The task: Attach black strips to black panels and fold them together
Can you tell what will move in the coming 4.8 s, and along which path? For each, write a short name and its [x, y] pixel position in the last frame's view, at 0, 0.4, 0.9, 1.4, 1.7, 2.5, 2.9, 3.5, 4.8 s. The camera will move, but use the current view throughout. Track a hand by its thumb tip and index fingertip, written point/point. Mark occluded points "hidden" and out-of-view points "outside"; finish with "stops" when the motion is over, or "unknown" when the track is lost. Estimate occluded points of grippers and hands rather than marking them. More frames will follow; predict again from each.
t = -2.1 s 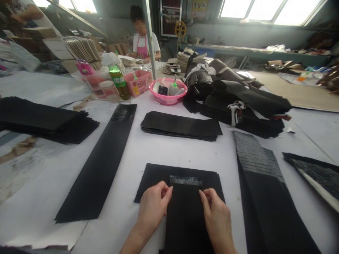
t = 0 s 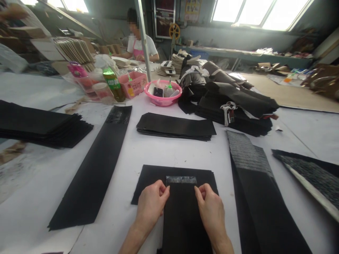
long black strip with glued end: [183, 221] [183, 226] [184, 234] [184, 236] [184, 236] [184, 236] [184, 238] [183, 240] [183, 235]
left hand: [168, 185]/[165, 197] [168, 186]/[165, 196] [171, 193]/[181, 183] [174, 188]/[179, 185] [176, 185]/[180, 185] [176, 183]/[174, 180] [176, 182]/[177, 183] [176, 184]/[181, 179] [174, 187]/[182, 181]
right hand: [197, 186]/[199, 195] [198, 187]/[199, 195] [198, 187]/[194, 186] [187, 180]/[183, 177] [185, 179]/[184, 179] [185, 181]/[183, 178] [185, 181]/[184, 181] [187, 184]/[183, 185] [190, 183]/[183, 183]

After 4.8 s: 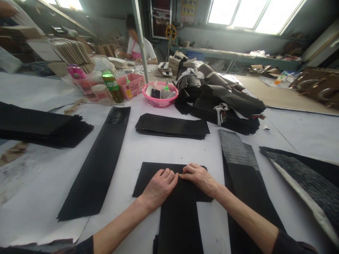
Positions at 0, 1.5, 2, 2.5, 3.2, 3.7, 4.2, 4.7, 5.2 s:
long black strip with glued end: [179, 220] [180, 223] [180, 223] [181, 223] [182, 224] [179, 232] [176, 252] outside outside
left hand: [171, 180]/[179, 175] [171, 180]/[178, 175] [166, 181]/[173, 176] [163, 182]/[172, 176] [158, 180]/[165, 175] [169, 186]/[165, 171] [165, 195]/[166, 191] [166, 201]/[168, 195] [168, 203]/[170, 200]
right hand: [186, 177]/[179, 177] [181, 182]/[178, 175] [180, 180]/[174, 176] [180, 180]/[174, 176] [181, 180]/[176, 176] [180, 179]/[182, 179] [180, 186]/[176, 182] [165, 198]/[161, 198] [168, 199]/[164, 201]

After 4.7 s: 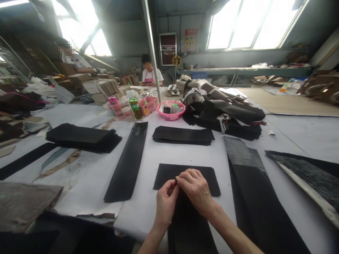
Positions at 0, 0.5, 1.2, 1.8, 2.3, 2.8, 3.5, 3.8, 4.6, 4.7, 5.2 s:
long black strip with glued end: [189, 227] [189, 229] [191, 233] [190, 237] [195, 236] [194, 236] [194, 240] [194, 242] stops
left hand: [180, 184]/[181, 182] [182, 186]/[183, 186] [182, 190]/[182, 189] [185, 192]/[184, 191] [190, 199]/[189, 197] [186, 194]/[187, 196] [188, 199]/[186, 198] [187, 198]/[186, 194] [185, 198]/[185, 199] [185, 197]/[184, 201] [185, 197]/[184, 196]
right hand: [180, 181]/[177, 182] [182, 183]/[179, 185] [181, 189]/[178, 186] [184, 184]/[182, 188] [190, 177]/[188, 176] [189, 190]/[187, 188] [190, 191]/[190, 194] [189, 194]/[188, 197] [188, 195]/[191, 201] [188, 194]/[191, 202] [194, 194]/[195, 200]

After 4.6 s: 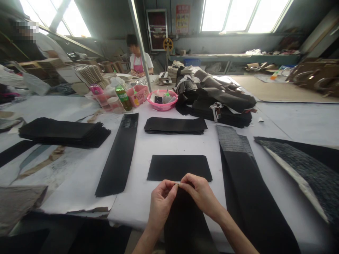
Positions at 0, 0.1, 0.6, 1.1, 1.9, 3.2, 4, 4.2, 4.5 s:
long black strip with glued end: [186, 227] [186, 228] [186, 227] [186, 228] [187, 230] [186, 220] [187, 217] [186, 215] [187, 218]
left hand: [177, 186]/[178, 187] [177, 185]/[177, 189] [177, 186]/[176, 184] [176, 185]/[177, 190] [177, 187]/[178, 191] [175, 184]/[173, 184] [170, 183]/[172, 180] [168, 182]/[172, 178] [167, 181]/[173, 177]
right hand: [181, 183]/[183, 189] [180, 183]/[183, 189] [186, 182]/[187, 187] [186, 183]/[188, 189] [187, 187]/[185, 191] [196, 180]/[193, 181] [192, 182]/[191, 186] [192, 181]/[192, 185] [193, 188]/[189, 175]

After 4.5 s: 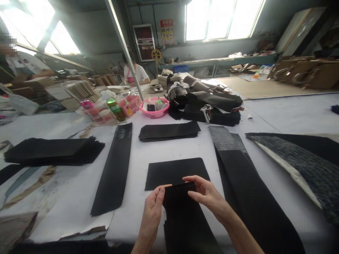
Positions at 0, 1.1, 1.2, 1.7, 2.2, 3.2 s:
long black strip with glued end: [186, 224] [188, 230] [188, 230] [189, 234] [184, 222] [196, 129]
left hand: [164, 189]/[170, 183] [177, 189]/[176, 191] [177, 190]/[176, 192] [178, 192]/[177, 197] [177, 192]/[177, 195] [168, 175]/[166, 167]
right hand: [189, 192]/[185, 179] [183, 186]/[182, 189] [185, 187]/[183, 191] [194, 194]/[184, 191] [181, 190]/[178, 194] [219, 89]/[214, 80]

